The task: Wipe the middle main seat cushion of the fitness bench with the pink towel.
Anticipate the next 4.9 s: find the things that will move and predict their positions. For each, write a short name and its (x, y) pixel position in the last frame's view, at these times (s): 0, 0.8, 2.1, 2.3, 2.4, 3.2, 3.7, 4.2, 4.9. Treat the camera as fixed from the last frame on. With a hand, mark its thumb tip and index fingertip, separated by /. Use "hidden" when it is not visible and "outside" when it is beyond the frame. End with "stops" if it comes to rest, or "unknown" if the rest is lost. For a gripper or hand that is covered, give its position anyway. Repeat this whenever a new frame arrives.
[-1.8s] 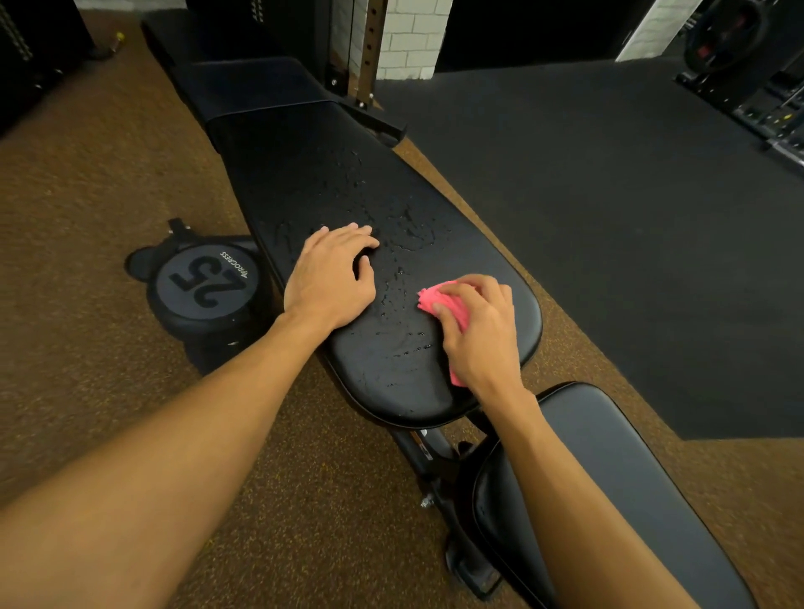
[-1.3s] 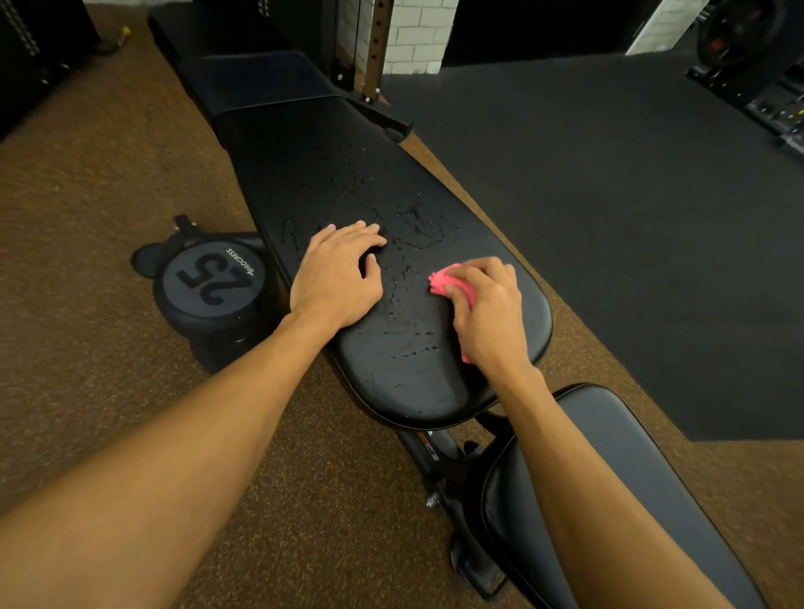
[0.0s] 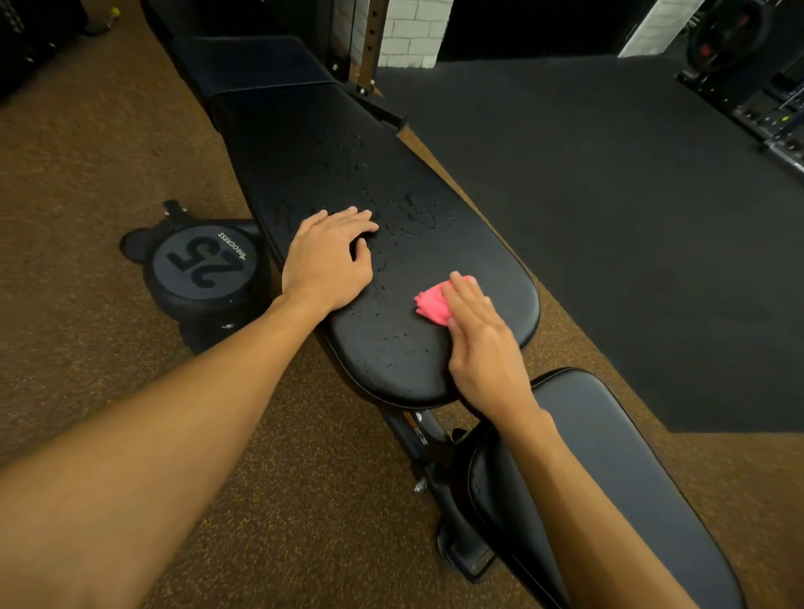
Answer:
pink towel: (437, 303) (390, 318) (410, 279) (360, 276) (360, 299) (359, 270) (361, 287) (385, 327) (359, 316)
left hand: (360, 239)/(374, 223) (354, 241)/(368, 225) (330, 236)/(334, 214) (326, 235)/(330, 213) (327, 235)/(331, 213) (326, 234)/(331, 213) (325, 231)/(331, 208) (322, 234)/(329, 212) (309, 240)/(325, 221)
right hand: (453, 318)/(447, 283) (408, 336)/(409, 297) (422, 284)/(423, 255) (375, 284)/(368, 252) (377, 311)/(365, 276) (373, 278)/(371, 245) (374, 298)/(377, 263) (404, 347)/(400, 304) (373, 342)/(382, 301)

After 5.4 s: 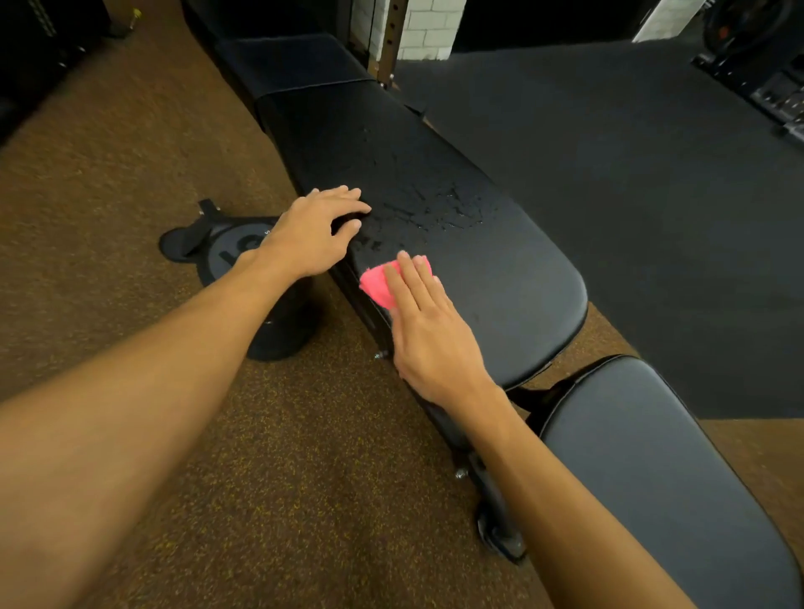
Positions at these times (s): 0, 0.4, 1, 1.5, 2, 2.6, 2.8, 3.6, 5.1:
pink towel: (379, 283) (358, 258) (457, 339) (425, 340) (418, 344) (387, 300) (366, 269) (373, 269) (411, 239)
left hand: (354, 221)/(366, 201) (354, 207)/(361, 183) (349, 204)/(358, 183) (345, 212)/(357, 193) (348, 208)/(359, 190) (346, 208)/(356, 188) (341, 207)/(354, 187) (343, 200)/(356, 178) (361, 178)/(363, 153)
right hand: (397, 307)/(398, 262) (375, 282)/(374, 237) (467, 355)/(475, 319) (420, 370)/(444, 319) (393, 386)/(434, 298) (367, 326)/(420, 272) (340, 295)/(396, 232) (383, 298)/(407, 253) (413, 248)/(430, 214)

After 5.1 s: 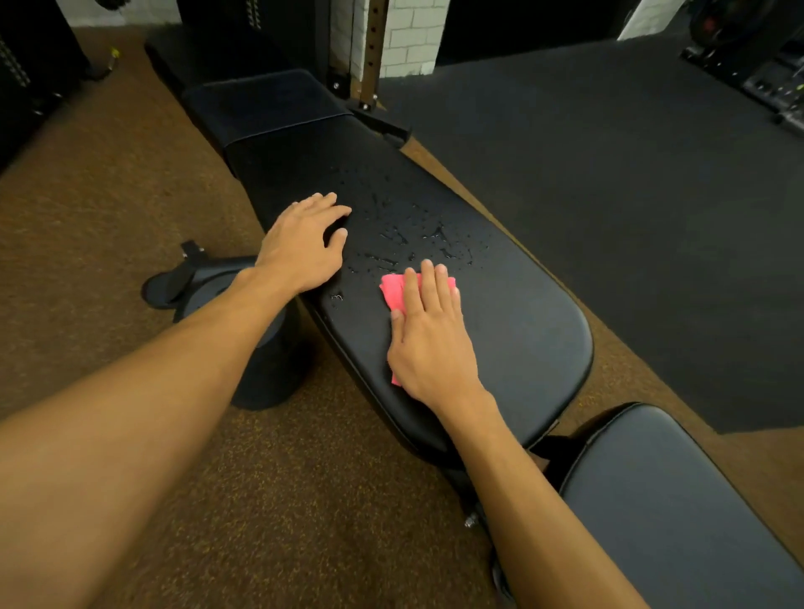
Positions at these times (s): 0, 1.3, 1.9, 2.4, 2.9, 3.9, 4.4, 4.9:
pink towel: (397, 295) (366, 302) (317, 281) (301, 289) (388, 265) (410, 260) (371, 248) (344, 248)
left hand: (342, 228)/(343, 200) (326, 231)/(339, 211) (318, 228)/(337, 206) (313, 229)/(331, 207) (332, 214)/(341, 189) (339, 205)/(345, 183) (336, 204)/(344, 181) (331, 208)/(343, 186)
right hand: (399, 306)/(416, 265) (376, 307)/(380, 268) (334, 289)/(335, 248) (321, 303)/(318, 255) (398, 271)/(407, 235) (421, 265)/(431, 232) (380, 251)/(388, 220) (356, 253)/(359, 219)

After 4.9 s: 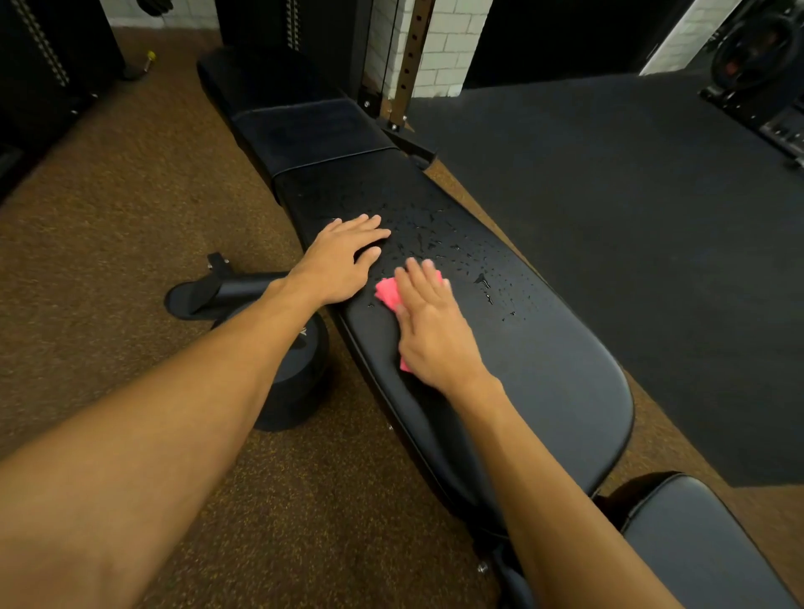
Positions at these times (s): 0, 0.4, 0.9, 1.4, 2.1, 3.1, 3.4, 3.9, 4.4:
pink towel: (389, 294) (404, 291) (436, 296) (458, 315) (489, 330) (532, 309) (495, 296) (477, 290) (474, 287)
left hand: (374, 248)/(385, 225) (375, 247)/(385, 224) (378, 248)/(386, 223) (381, 250)/(389, 224) (413, 241)/(407, 212) stops
right hand: (402, 301)/(405, 265) (416, 297)/(421, 264) (441, 301)/(455, 270) (469, 321)/(477, 289) (506, 340)/(510, 300) (544, 313)/(549, 287) (508, 303)/(508, 271) (490, 293)/(487, 263) (487, 294)/(483, 261)

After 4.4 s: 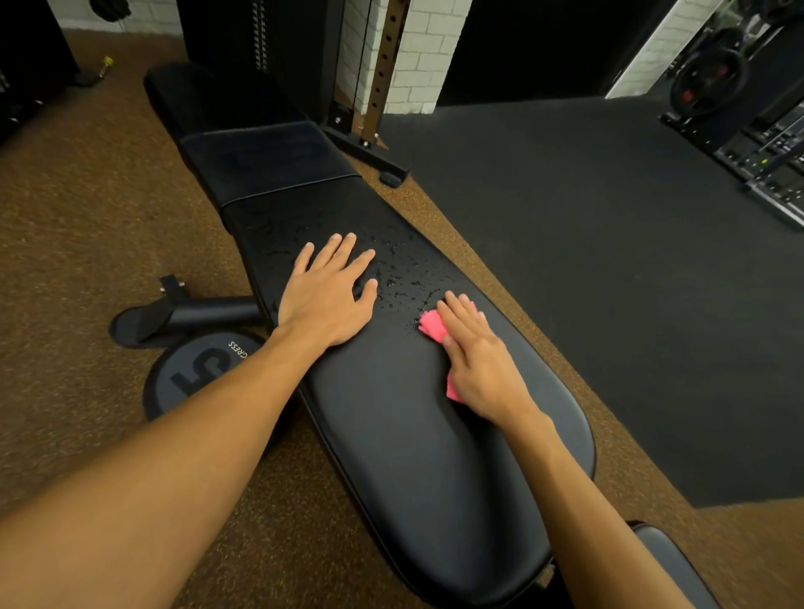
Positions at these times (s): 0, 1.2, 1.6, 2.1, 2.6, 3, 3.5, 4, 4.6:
pink towel: (433, 326) (418, 302) (436, 301) (404, 298) (421, 308) (374, 322) (398, 281) (424, 271) (410, 255)
left hand: (373, 276)/(368, 243) (348, 264)/(353, 238) (348, 265)/(352, 238) (346, 266)/(349, 240) (345, 270)/(348, 244) (344, 264)/(351, 239) (344, 265)/(352, 238) (355, 250)/(357, 225) (355, 245)/(354, 222)
right hand: (446, 334)/(443, 298) (429, 307)/(434, 277) (447, 305)/(452, 277) (417, 303)/(420, 271) (429, 313)/(440, 283) (388, 328)/(388, 289) (413, 289)/(415, 254) (437, 275)/(443, 247) (425, 257)/(427, 230)

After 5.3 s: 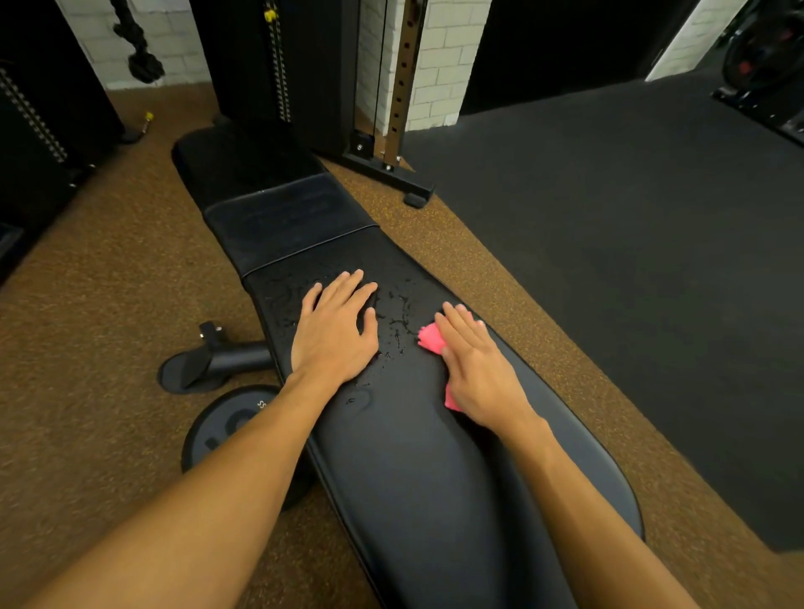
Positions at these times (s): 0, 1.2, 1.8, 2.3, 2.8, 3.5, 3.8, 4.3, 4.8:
pink towel: (432, 340) (392, 333) (428, 329) (434, 319) (429, 317) (359, 340) (388, 324) (375, 317) (373, 322)
left hand: (368, 307)/(369, 280) (335, 301)/(330, 274) (335, 301)/(332, 276) (334, 301)/(331, 275) (334, 301)/(332, 276) (323, 305)/(325, 279) stops
right hand: (447, 344)/(445, 310) (417, 345)/(398, 305) (448, 337)/(441, 301) (450, 326)/(447, 293) (445, 324)/(444, 292) (379, 347)/(366, 312) (408, 336)/(401, 298) (396, 330)/(388, 290) (393, 333)/(386, 295)

